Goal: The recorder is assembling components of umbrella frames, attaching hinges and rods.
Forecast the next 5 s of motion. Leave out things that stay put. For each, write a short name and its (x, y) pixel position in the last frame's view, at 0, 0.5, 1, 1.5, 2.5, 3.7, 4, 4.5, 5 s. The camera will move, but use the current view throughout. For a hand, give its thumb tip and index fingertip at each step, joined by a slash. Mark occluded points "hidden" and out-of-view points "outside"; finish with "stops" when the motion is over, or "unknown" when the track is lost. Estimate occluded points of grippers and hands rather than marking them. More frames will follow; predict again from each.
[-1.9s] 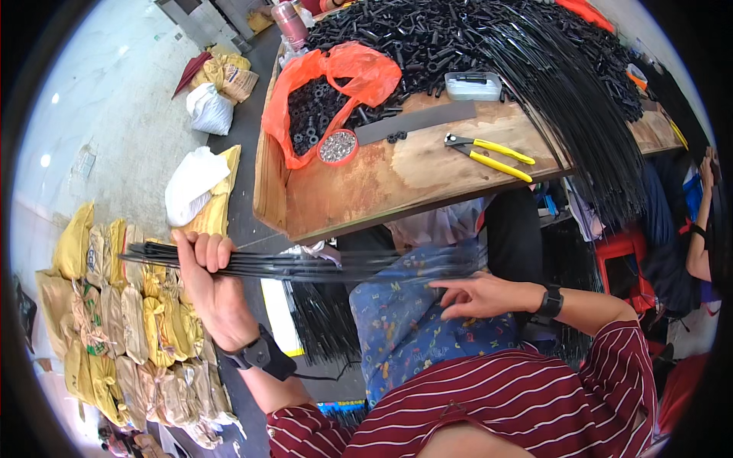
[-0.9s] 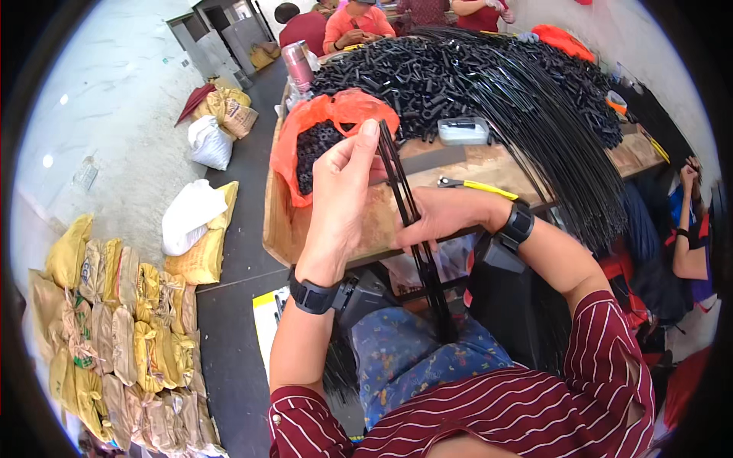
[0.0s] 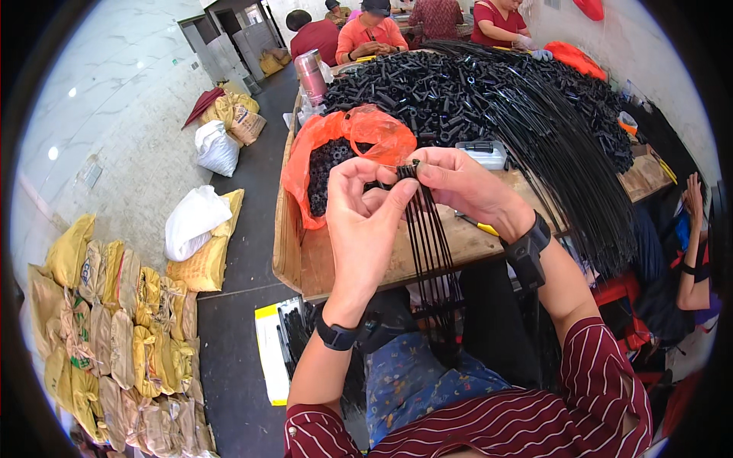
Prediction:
bundle of black umbrella ribs: (431, 261) (432, 263) (427, 262) (435, 261) (450, 249) (423, 254) stops
black plastic hub ring: hidden hidden hidden hidden (400, 202) (384, 162) (387, 165) stops
left hand: (405, 180)/(377, 153) (398, 185)/(387, 161) (400, 184)/(380, 163) (418, 173)/(400, 152) (403, 207)/(397, 193) (379, 170)/(385, 149) (381, 172)/(388, 151) stops
right hand: (415, 163)/(408, 172) (424, 163)/(413, 182) (416, 165)/(405, 179) (435, 148)/(426, 150) (452, 143)/(449, 153) (396, 186)/(394, 191) (396, 185)/(393, 191) (393, 186)/(400, 193) (395, 189)/(398, 196)

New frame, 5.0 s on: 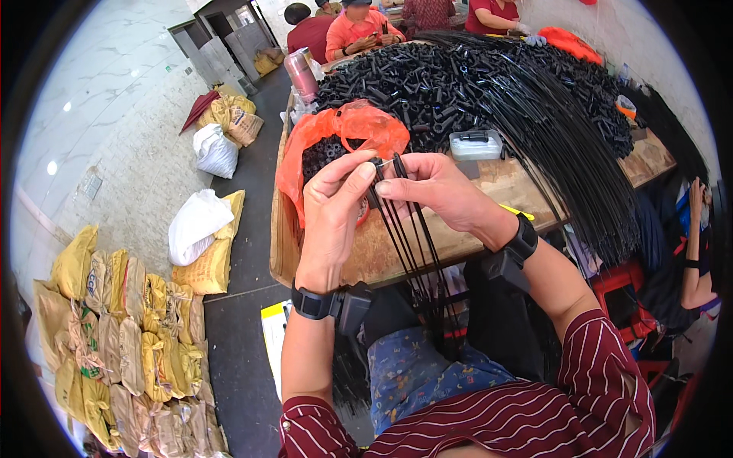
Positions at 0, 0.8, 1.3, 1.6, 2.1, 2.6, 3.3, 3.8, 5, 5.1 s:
bundle of black umbrella ribs: (415, 252) (414, 254) (417, 257) (411, 259) (407, 262) (403, 262) (405, 265) (419, 263) stops
yellow-handled pliers: (507, 210) (507, 210) (507, 210) (507, 210) (507, 210) (507, 210) (507, 210) (507, 210) (449, 168) (446, 168)
black plastic hub ring: (376, 165) (373, 166) (373, 163) (366, 167) (362, 169) (355, 168) (355, 168) (373, 166) (387, 160) (386, 160)
left hand: (370, 173)/(374, 153) (362, 172)/(372, 155) (380, 173)/(375, 153) (372, 175)/(366, 156) (372, 173)/(367, 153) (364, 173)/(364, 148) (368, 172)/(361, 153) (396, 166)/(377, 149) (377, 151)/(401, 146) (378, 151)/(402, 145)
right hand: (384, 186)/(389, 193) (389, 196)/(394, 203) (382, 190)/(389, 200) (387, 200)/(393, 210) (377, 205)/(392, 206) (378, 209)/(393, 208) (383, 183)/(391, 173) (409, 160)/(416, 179) (438, 170)/(428, 148) (437, 172)/(426, 142)

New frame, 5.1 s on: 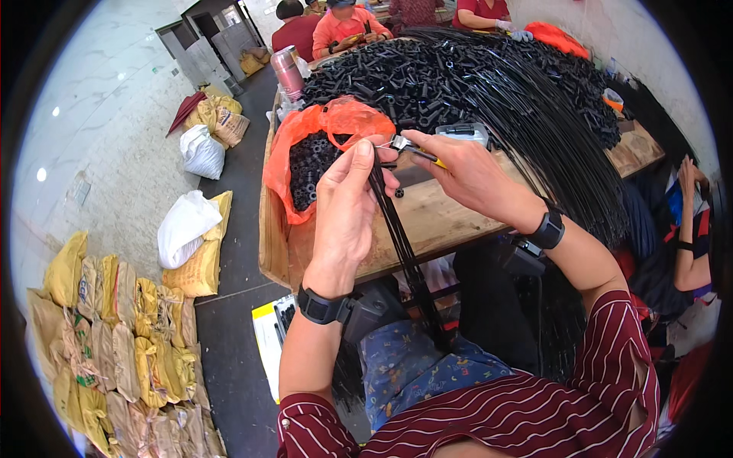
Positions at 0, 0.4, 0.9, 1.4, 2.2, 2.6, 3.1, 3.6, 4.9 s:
bundle of black umbrella ribs: (405, 252) (407, 252) (399, 252) (396, 254) (393, 254) (392, 253) (391, 252) (392, 254) (349, 275)
yellow-handled pliers: (431, 157) (424, 154) (436, 189) (437, 187) (428, 187) (424, 164) (420, 157) (424, 185) (365, 182)
black plastic hub ring: (371, 151) (371, 151) (371, 150) (370, 155) (364, 156) (362, 156) (358, 157) (362, 159) (270, 205)
left hand: (363, 142)/(387, 137) (368, 142)/(387, 135) (365, 145)/(386, 141) (360, 146)/(383, 144) (353, 146)/(380, 143) (349, 143)/(376, 139) (344, 146)/(375, 144) (348, 149)/(379, 151) (254, 207)/(281, 196)
right hand: (422, 163)/(411, 134) (426, 156)/(400, 125) (418, 216)/(401, 190) (429, 180)/(418, 176) (432, 210)/(419, 196) (443, 182)/(431, 140) (448, 177)/(434, 130) (435, 162)/(414, 189) (380, 197)/(381, 185)

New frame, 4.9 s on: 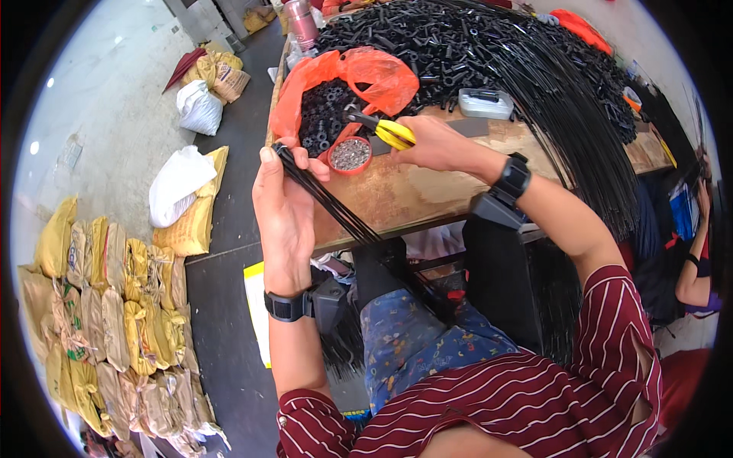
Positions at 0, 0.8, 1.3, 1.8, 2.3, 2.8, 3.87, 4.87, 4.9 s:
bundle of black umbrella ribs: (366, 235) (352, 229) (373, 216) (394, 207) (394, 212) (392, 218) (409, 213) (417, 212) (415, 212)
yellow-handled pliers: (392, 133) (361, 124) (377, 96) (390, 76) (398, 85) (403, 138) (450, 126) (472, 126) (470, 128)
black plastic hub ring: (281, 150) (287, 143) (321, 122) (348, 106) (343, 112) (329, 113) (372, 104) (390, 104) (388, 104)
left hand: (261, 150)/(293, 141) (274, 142)/(303, 134) (304, 121)/(331, 113) (336, 103)/(365, 96) (329, 108)/(360, 101) (314, 109)/(346, 101) (358, 100)/(397, 98) (388, 105)/(410, 99) (388, 106)/(411, 101)
right hand: (399, 153)/(401, 141) (359, 147)/(359, 143) (352, 114)/(356, 113) (363, 94)/(353, 98) (376, 107)/(377, 104) (410, 155)/(410, 139) (449, 124)/(448, 145) (472, 127)/(465, 140) (471, 130)/(460, 144)

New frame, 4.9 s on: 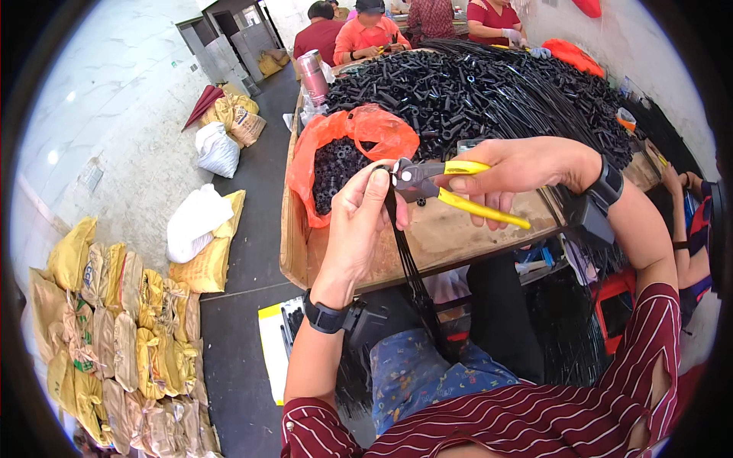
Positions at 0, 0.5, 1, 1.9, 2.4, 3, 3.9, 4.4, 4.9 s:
bundle of black umbrella ribs: (409, 261) (405, 264) (402, 267) (401, 275) (390, 275) (393, 266) (426, 254) (416, 257) (421, 261)
yellow-handled pliers: (454, 185) (445, 195) (444, 212) (438, 225) (422, 201) (414, 188) (439, 136) (424, 134) (425, 129)
black plastic hub ring: (384, 169) (376, 173) (374, 178) (368, 182) (333, 188) (349, 176) (372, 166) (384, 161) (397, 162)
left hand: (383, 172)/(403, 164) (372, 175)/(395, 167) (369, 178)/(394, 170) (353, 181)/(384, 173) (322, 191)/(349, 178) (338, 178)/(362, 167) (396, 152)/(414, 148) (374, 159)/(395, 152) (388, 158)/(408, 145)
right hand: (452, 188)/(447, 199) (442, 195)/(441, 210) (437, 222)/(449, 239) (430, 231)/(434, 251) (429, 212)/(430, 203) (414, 211)/(414, 203) (417, 147)/(427, 140) (411, 160)/(407, 138) (410, 159)/(402, 136)

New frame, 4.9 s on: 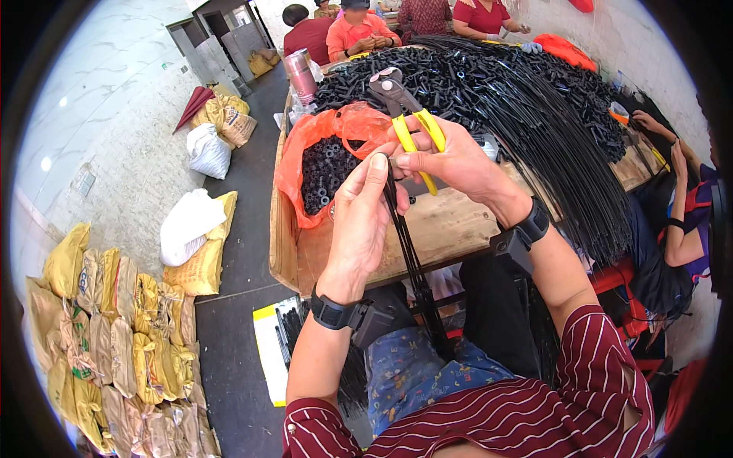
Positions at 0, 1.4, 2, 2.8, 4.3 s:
bundle of black umbrella ribs: (412, 260) (410, 258) (406, 259) (400, 261) (397, 261)
yellow-handled pliers: (415, 126) (413, 122) (409, 129) (442, 175) (440, 177)
black plastic hub ring: (386, 160) hidden (379, 159) (374, 162) (370, 165)
left hand: (377, 156)/(397, 143) (384, 156)/(400, 143) (371, 158)/(398, 147) (363, 158)/(388, 155) (359, 162)/(384, 161)
right hand: (400, 157)/(392, 134) (400, 154)/(391, 133) (395, 150)/(395, 137) (437, 177)/(445, 193) (427, 181)/(443, 192)

